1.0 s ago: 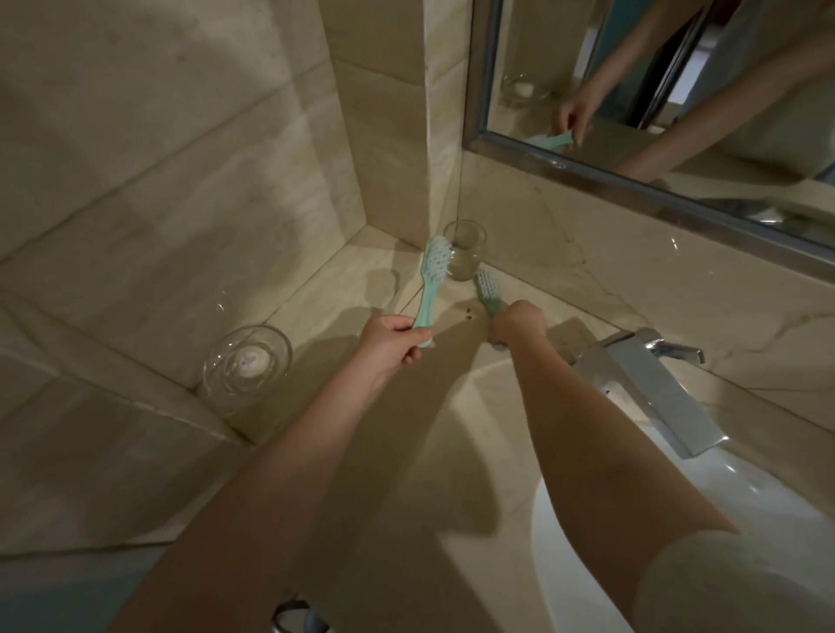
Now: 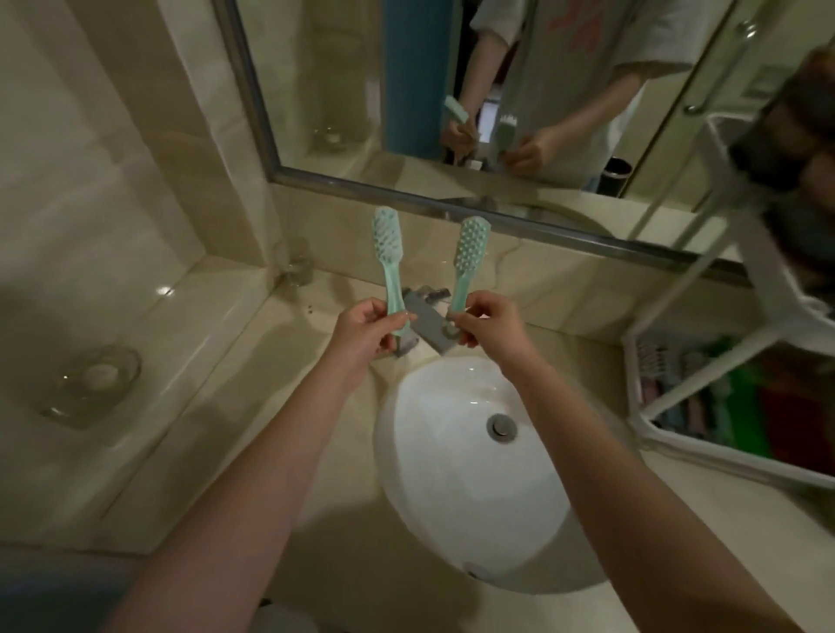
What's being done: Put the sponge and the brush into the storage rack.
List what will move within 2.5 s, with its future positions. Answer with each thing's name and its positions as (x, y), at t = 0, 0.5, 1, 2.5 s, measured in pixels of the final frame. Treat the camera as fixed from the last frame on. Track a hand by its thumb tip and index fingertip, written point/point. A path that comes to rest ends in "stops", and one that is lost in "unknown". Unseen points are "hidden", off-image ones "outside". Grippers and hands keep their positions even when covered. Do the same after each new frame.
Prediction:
mint green scrub brush: (391, 270) (585, 351) (654, 377) (755, 429)
mint green scrub brush: (465, 271) (657, 381) (738, 406) (714, 400)
left hand: (405, 317)/(395, 318) (578, 408)/(570, 407) (648, 433)/(644, 428) (749, 486)/(736, 473)
right hand: (453, 317)/(456, 318) (625, 411)/(638, 428) (710, 433)/(708, 439) (749, 450)/(754, 456)

